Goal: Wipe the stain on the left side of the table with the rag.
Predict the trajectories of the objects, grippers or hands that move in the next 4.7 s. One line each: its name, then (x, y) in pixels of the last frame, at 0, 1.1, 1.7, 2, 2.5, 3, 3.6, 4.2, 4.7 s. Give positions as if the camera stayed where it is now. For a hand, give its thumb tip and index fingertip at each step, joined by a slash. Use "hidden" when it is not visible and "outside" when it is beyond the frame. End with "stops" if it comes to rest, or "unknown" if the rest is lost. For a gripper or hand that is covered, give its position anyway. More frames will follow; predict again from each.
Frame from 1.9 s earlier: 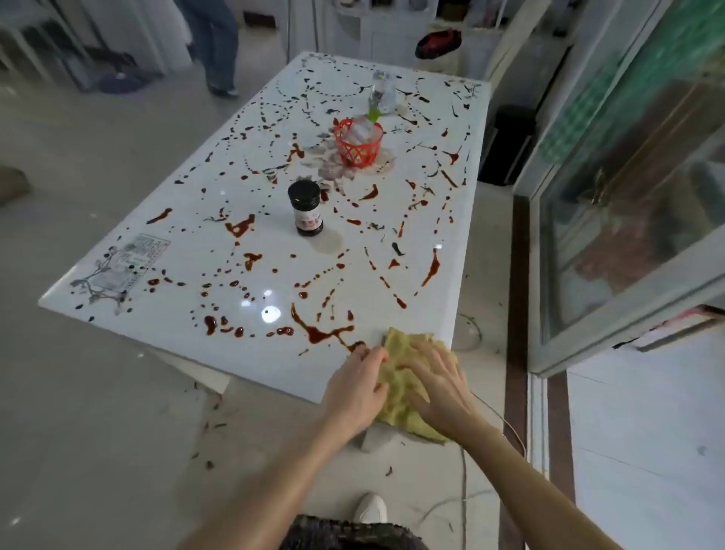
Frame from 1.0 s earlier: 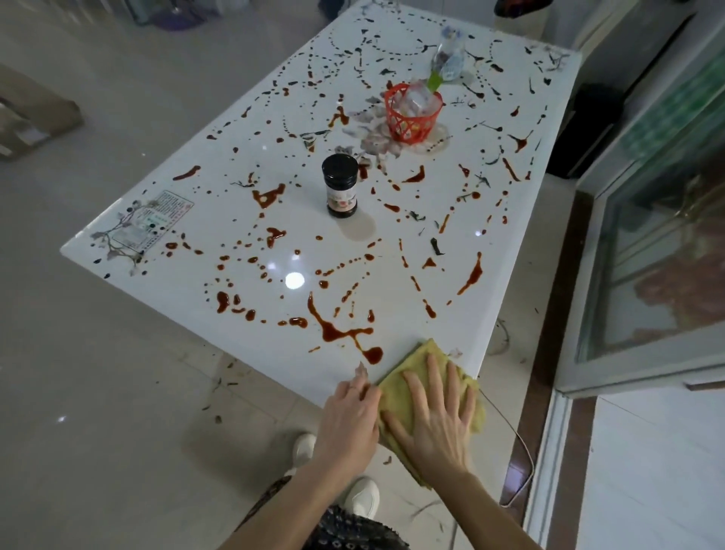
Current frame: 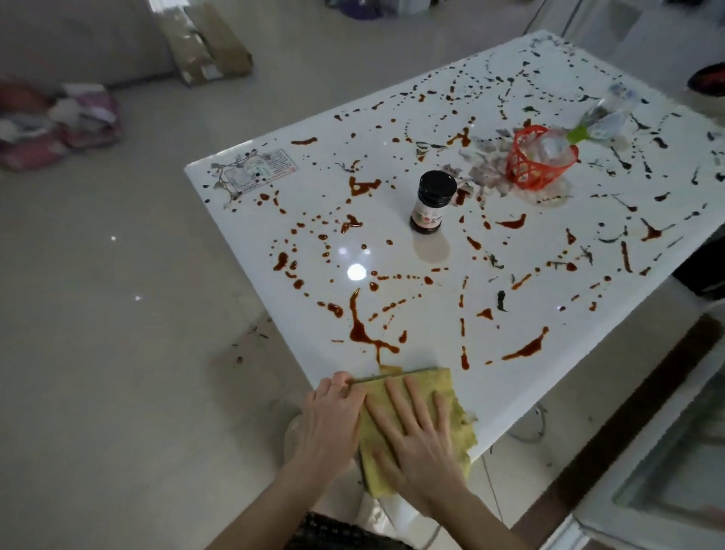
yellow-green folded rag: (412, 430) (401, 411) (421, 399) (413, 409) (391, 383) (376, 347) (360, 336) (340, 329) (337, 313)
left hand: (360, 418)/(365, 401) (351, 391)/(347, 386) (334, 386)/(338, 362) (329, 381)/(327, 350) (323, 369)/(318, 340) (299, 353)/(295, 319) (290, 341)/(288, 311) (290, 331)/(285, 305) (274, 327)/(274, 299)
right hand: (373, 446)/(373, 396) (361, 449)/(355, 393) (391, 408)/(388, 369) (382, 422)/(380, 382) (364, 393)/(351, 364) (347, 350)/(343, 328) (326, 344)/(326, 317) (302, 342)/(298, 316) (304, 316)/(307, 294)

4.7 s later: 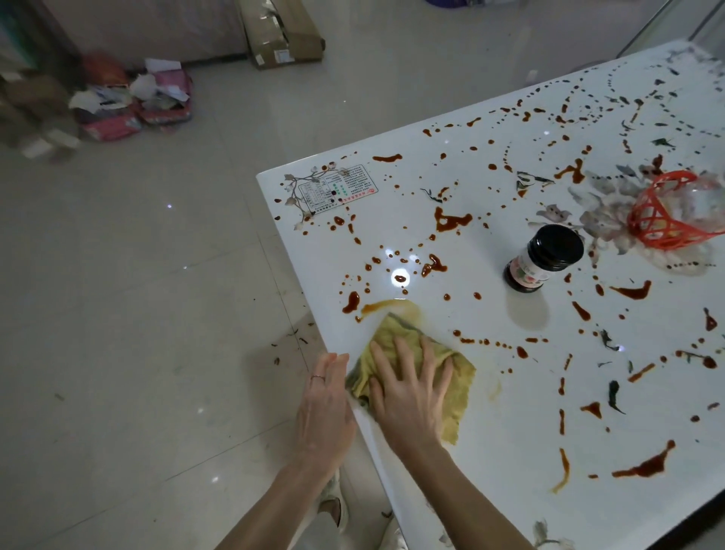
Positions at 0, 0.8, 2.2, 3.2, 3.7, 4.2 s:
yellow-green folded rag: (412, 379) (419, 357) (379, 295) (387, 314) (405, 315) (426, 301)
left hand: (343, 389)/(346, 354) (344, 364)/(350, 327) (321, 333)/(326, 301) (327, 327)/(331, 303) (366, 316)/(369, 293) (395, 305)/(381, 278)
right hand: (375, 376)/(379, 347) (380, 349)/(398, 319) (338, 289)/(352, 257) (342, 305)/(364, 282) (367, 312)/(385, 281) (385, 294)/(407, 262)

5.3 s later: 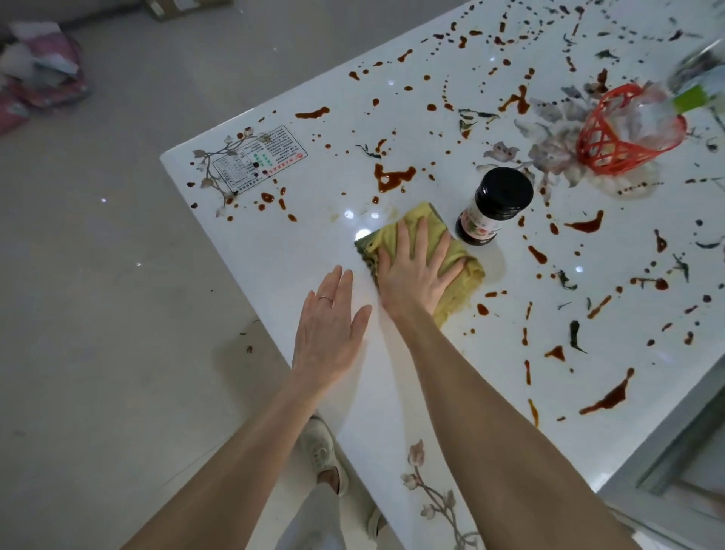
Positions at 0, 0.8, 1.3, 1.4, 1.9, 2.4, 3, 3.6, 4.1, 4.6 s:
yellow-green folded rag: (420, 265) (460, 320) (466, 338) (468, 342) (460, 394) (477, 444) (488, 502) (525, 490) (551, 440) (521, 398)
left hand: (366, 302)/(345, 269) (377, 323)/(359, 291) (361, 353)/(367, 309) (358, 362)/(366, 315) (353, 397)/(362, 348) (394, 443)/(398, 391) (421, 465)/(421, 424) (418, 464)/(427, 410) (435, 426)/(430, 372) (420, 459)/(403, 409)
right hand: (385, 249)/(408, 220) (427, 305)/(445, 271) (425, 328)/(443, 291) (429, 328)/(451, 292) (411, 383)/(436, 339) (427, 447)/(440, 393) (427, 521)/(445, 461) (474, 494)/(492, 439) (526, 475)/(519, 413) (493, 418)/(480, 368)

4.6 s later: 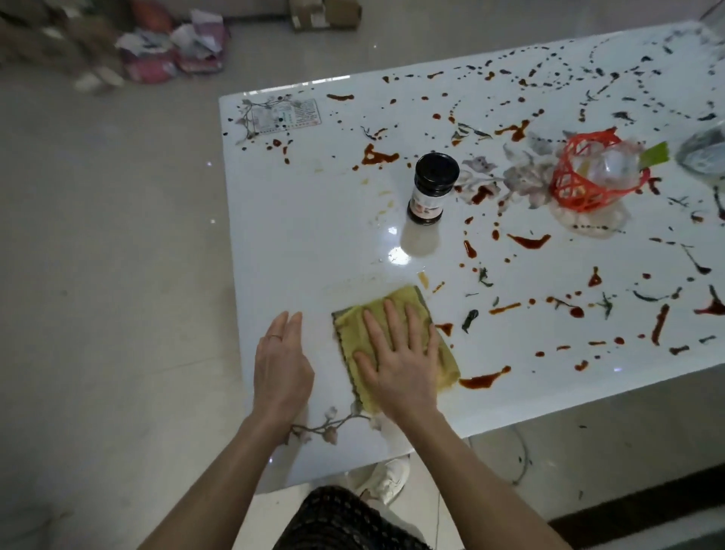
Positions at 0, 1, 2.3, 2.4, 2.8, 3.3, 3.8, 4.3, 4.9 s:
yellow-green folded rag: (393, 348) (392, 318) (368, 231) (373, 247) (392, 272) (408, 278) (411, 296) (403, 343) (397, 409)
left hand: (285, 352)/(291, 312) (279, 333)/(287, 294) (306, 263)/(317, 227) (314, 262)/(325, 229) (331, 261)/(337, 232) (320, 281)/(331, 247) (322, 293)/(333, 257) (322, 315)/(336, 279) (357, 326)/(368, 297)
right hand: (360, 350)/(372, 315) (356, 311)/(370, 277) (340, 217)/(364, 193) (341, 233)/(366, 209) (362, 257)/(383, 237) (381, 264)/(400, 246) (376, 283)/(400, 258) (358, 335)/(381, 301) (354, 415)/(364, 371)

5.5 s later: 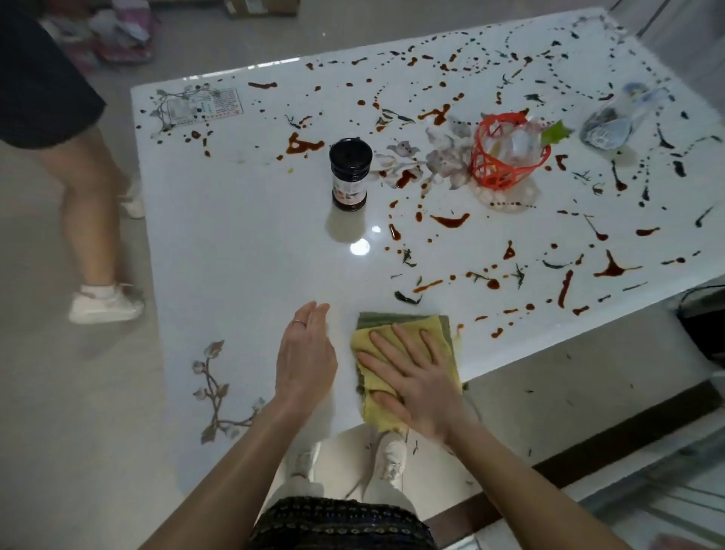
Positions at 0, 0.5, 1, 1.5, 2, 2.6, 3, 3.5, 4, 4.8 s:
yellow-green folded rag: (407, 370) (434, 352) (441, 344) (452, 342) (463, 333) (444, 313) (424, 299) (406, 281) (413, 248) (437, 226)
left hand: (317, 335)/(320, 301) (332, 355)/(329, 315) (339, 356)/(330, 310) (365, 351)/(330, 308) (365, 352)/(332, 308) (369, 349)/(334, 308) (361, 351)/(339, 325) (357, 298)/(340, 265) (361, 292)/(344, 260) (369, 286)/(351, 240)
right hand: (375, 389)/(365, 348) (405, 378)/(391, 342) (411, 364)/(400, 329) (419, 362)/(412, 326) (429, 347)/(423, 313) (415, 320)/(411, 285) (393, 306)/(389, 278) (374, 288)/(372, 260) (377, 256)/(378, 230) (404, 214)/(418, 191)

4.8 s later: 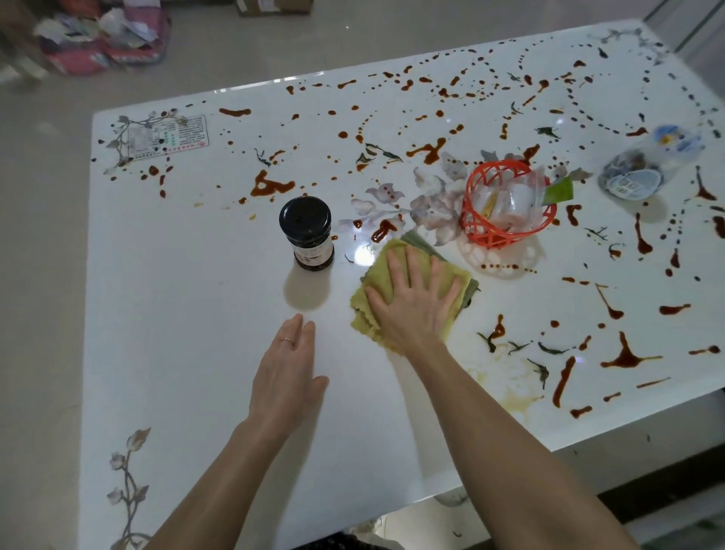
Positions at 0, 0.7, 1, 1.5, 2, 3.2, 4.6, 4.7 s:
yellow-green folded rag: (411, 295) (413, 316) (412, 324) (413, 358) (421, 407) (481, 429) (379, 263) (376, 258)
left hand: (322, 369)/(305, 313) (329, 369)/(308, 313) (327, 367)/(307, 313) (325, 369)/(306, 314) (325, 372)/(306, 323) (324, 373)/(307, 325) (336, 362)/(312, 314) (336, 361)/(313, 315)
right hand: (371, 282)/(394, 249) (369, 309)/(404, 273) (370, 316)/(406, 283) (369, 353)/(401, 312) (375, 410)/(396, 360) (442, 441)/(445, 387) (375, 277)/(336, 233) (374, 271)/(335, 230)

